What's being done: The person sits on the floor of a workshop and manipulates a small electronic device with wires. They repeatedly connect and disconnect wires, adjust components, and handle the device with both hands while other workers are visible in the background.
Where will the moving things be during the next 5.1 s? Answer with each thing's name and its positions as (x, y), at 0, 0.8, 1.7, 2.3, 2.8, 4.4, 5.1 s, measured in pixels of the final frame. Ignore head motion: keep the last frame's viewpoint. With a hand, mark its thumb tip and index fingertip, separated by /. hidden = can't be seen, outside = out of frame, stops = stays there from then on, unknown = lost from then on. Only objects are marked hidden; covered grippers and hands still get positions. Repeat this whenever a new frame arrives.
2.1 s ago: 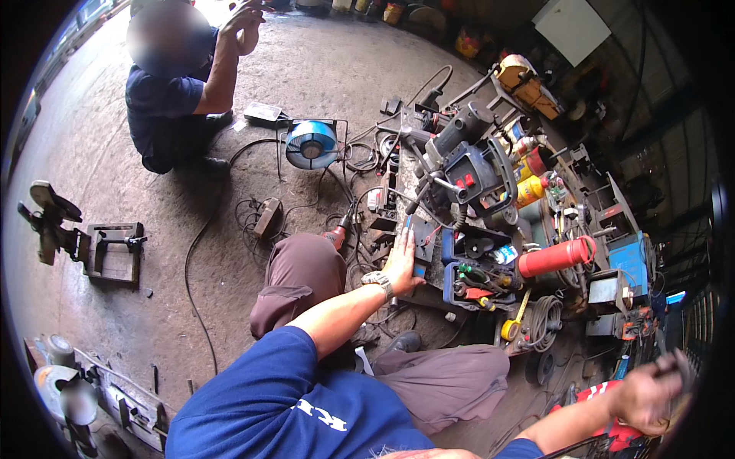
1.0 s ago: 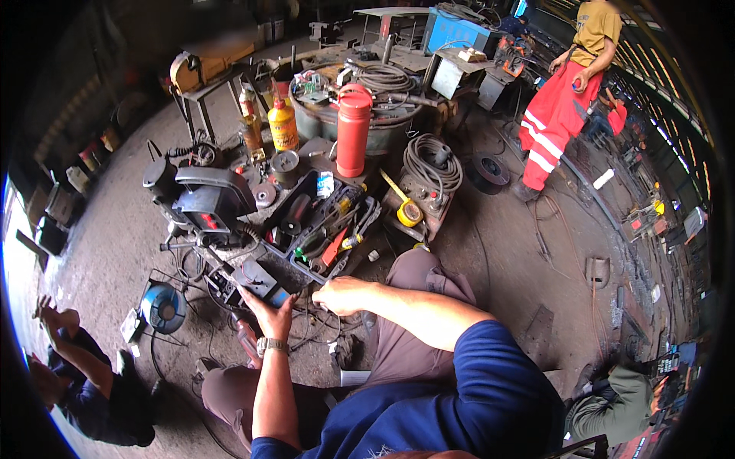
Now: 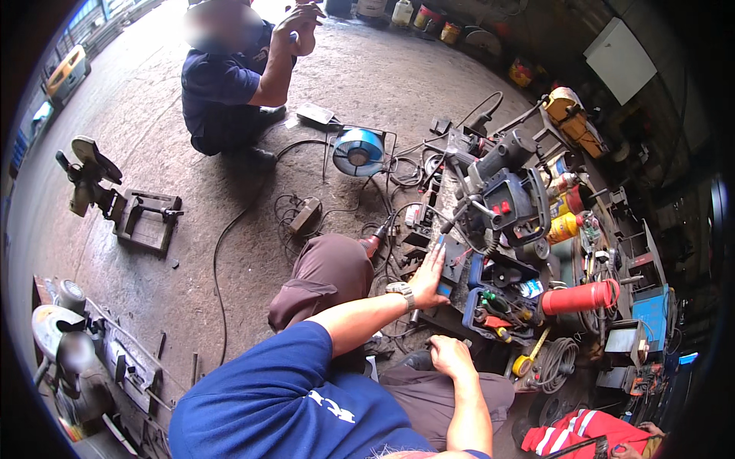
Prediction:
thin metal rod-shaped tool: (442, 343) (511, 334) (491, 302) (479, 300) (467, 299) (469, 317) (442, 313)
left hand: (447, 300)/(442, 246) (446, 299)/(440, 246) (479, 304)/(498, 235) (460, 254)/(466, 223) (465, 259)/(476, 227) (467, 260)/(471, 218) (441, 188)/(461, 175)
right hand: (439, 342)/(435, 336) (543, 315)/(555, 305) (486, 302)/(492, 281) (443, 319)/(451, 283) (466, 284)/(460, 273) (477, 306)/(474, 299) (451, 290)/(449, 282)

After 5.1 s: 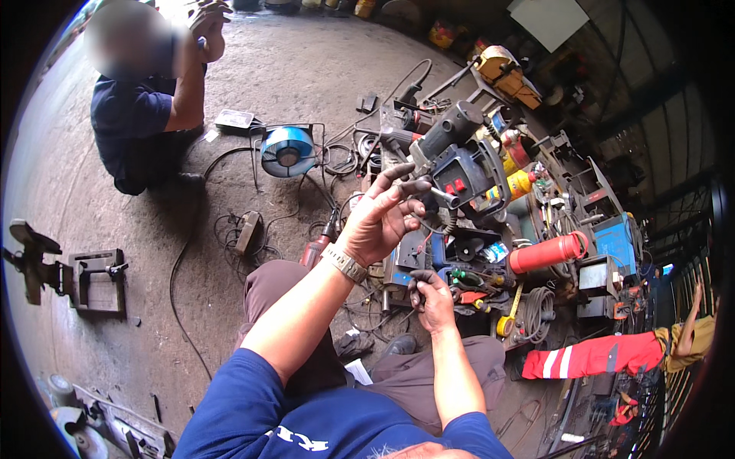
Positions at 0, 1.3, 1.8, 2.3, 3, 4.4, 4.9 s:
thin metal rod-shaped tool: (416, 305) hidden hidden hidden hidden (445, 312) (442, 301)
left hand: (393, 189)/(411, 166) (387, 180)/(389, 177) (392, 180)/(393, 178) (419, 187)/(421, 176) (436, 263)/(432, 264) (439, 254)/(437, 249) (444, 259)/(446, 225)
right hand: (419, 280)/(415, 272) (458, 139)/(439, 122) (458, 141)/(443, 130) (451, 192)/(434, 180) (425, 264)/(415, 261) (462, 271)/(456, 269) (450, 277)/(441, 262)

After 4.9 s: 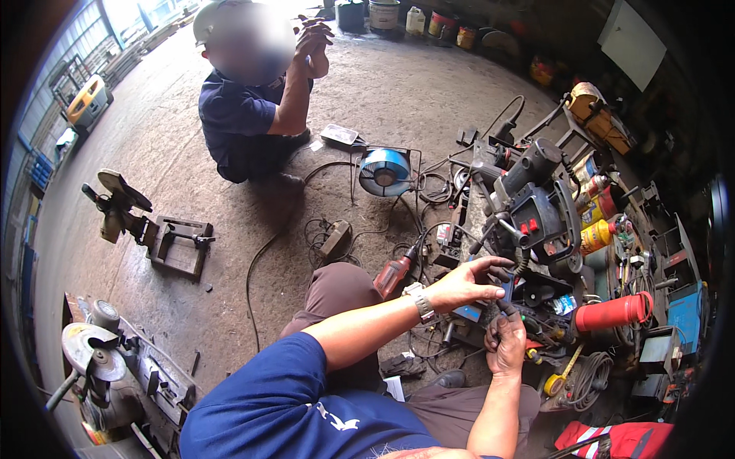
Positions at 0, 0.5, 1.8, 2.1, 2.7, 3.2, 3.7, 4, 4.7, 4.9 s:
thin metal rod-shaped tool: (491, 339) (495, 337) (503, 313) (501, 314) (497, 315) (541, 346) hidden hidden hidden hidden
left hand: (500, 295)/(511, 263) (503, 290)/(510, 270) (504, 310)/(514, 289) (506, 301)/(508, 285) (502, 301)/(508, 285) (503, 287)/(507, 236) (510, 286)/(512, 261) (506, 273)/(508, 262) (474, 308)/(494, 282) (459, 292)/(474, 253)
right hand: (504, 315)/(501, 301) (509, 323)/(508, 299) (500, 314)/(510, 289) (511, 318)/(525, 298) (484, 311)/(498, 291) (555, 328)/(570, 299) (570, 313)/(567, 298) (533, 310)/(527, 305) (634, 412)/(642, 416) (630, 430)/(637, 438)

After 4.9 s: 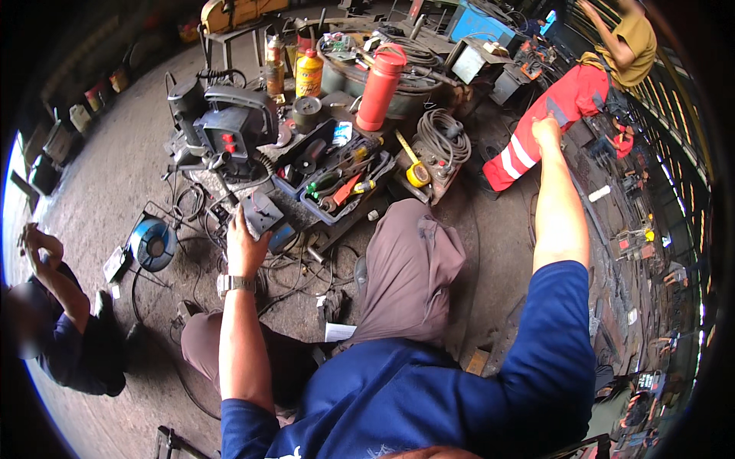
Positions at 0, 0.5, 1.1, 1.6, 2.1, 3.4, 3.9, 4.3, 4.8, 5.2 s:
left hand: (269, 233)/(239, 202) (279, 239)/(242, 213) (279, 229)/(249, 212) (276, 228)/(250, 209) (267, 223)/(241, 205) (254, 193)/(259, 183) (261, 193)/(263, 190) (262, 193)/(262, 189) (255, 193)/(263, 190) (240, 198)/(249, 196)
right hand: (532, 116)/(549, 112) (532, 117)/(545, 111) (405, 41)/(417, 22) (341, 119)/(334, 101) (466, 90)/(466, 82) (264, 215)/(249, 188) (270, 214)/(252, 202) (272, 217)/(249, 208) (275, 213)/(266, 191) (272, 217)/(270, 216)

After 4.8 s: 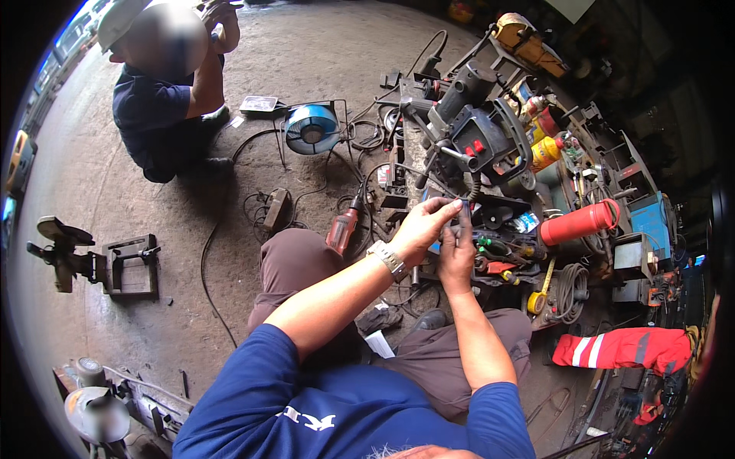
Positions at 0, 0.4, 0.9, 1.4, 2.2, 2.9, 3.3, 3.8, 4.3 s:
thin metal rod-shaped tool: (455, 227) (441, 221) (449, 219) (448, 216) (442, 223) (437, 229) (432, 224) hidden hidden
left hand: (460, 205)/(461, 207) (441, 192)/(445, 197) (445, 189)/(442, 198) (448, 189)/(451, 195) (479, 230)/(474, 206) (451, 209)/(445, 219) (445, 211)/(438, 220) (447, 210)/(437, 217) (457, 217)/(451, 217)
right hand: (448, 229)/(458, 208) (446, 230)/(442, 227) (455, 229)/(452, 224) (453, 231)/(450, 229) (459, 228)/(451, 212) (509, 183)/(505, 189) (494, 179)/(487, 182) (478, 199)/(472, 207) (481, 226)/(467, 208)

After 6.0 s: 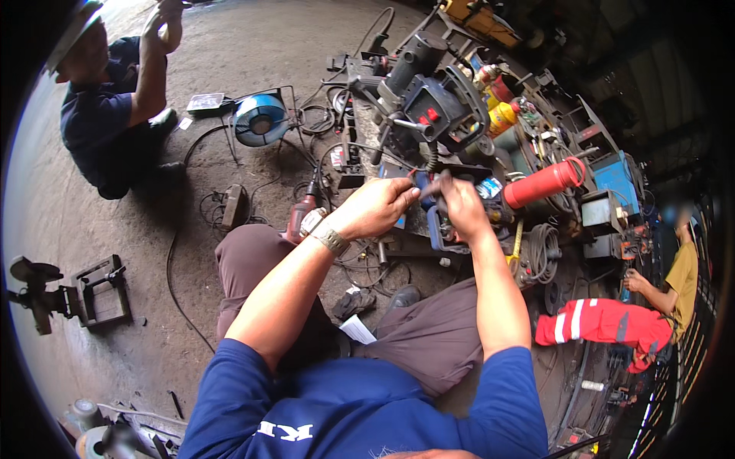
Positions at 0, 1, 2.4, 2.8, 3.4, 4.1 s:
left hand: (419, 194)/(406, 197) (418, 202)/(408, 199) (401, 218)/(404, 209) (395, 221)/(403, 207) (396, 229)/(396, 217) (399, 228)/(400, 218)
right hand: (448, 171)/(426, 194) (423, 204)/(420, 209) (402, 214)/(393, 214) (397, 216)/(391, 215) (391, 246)/(383, 225) (385, 246)/(383, 231)

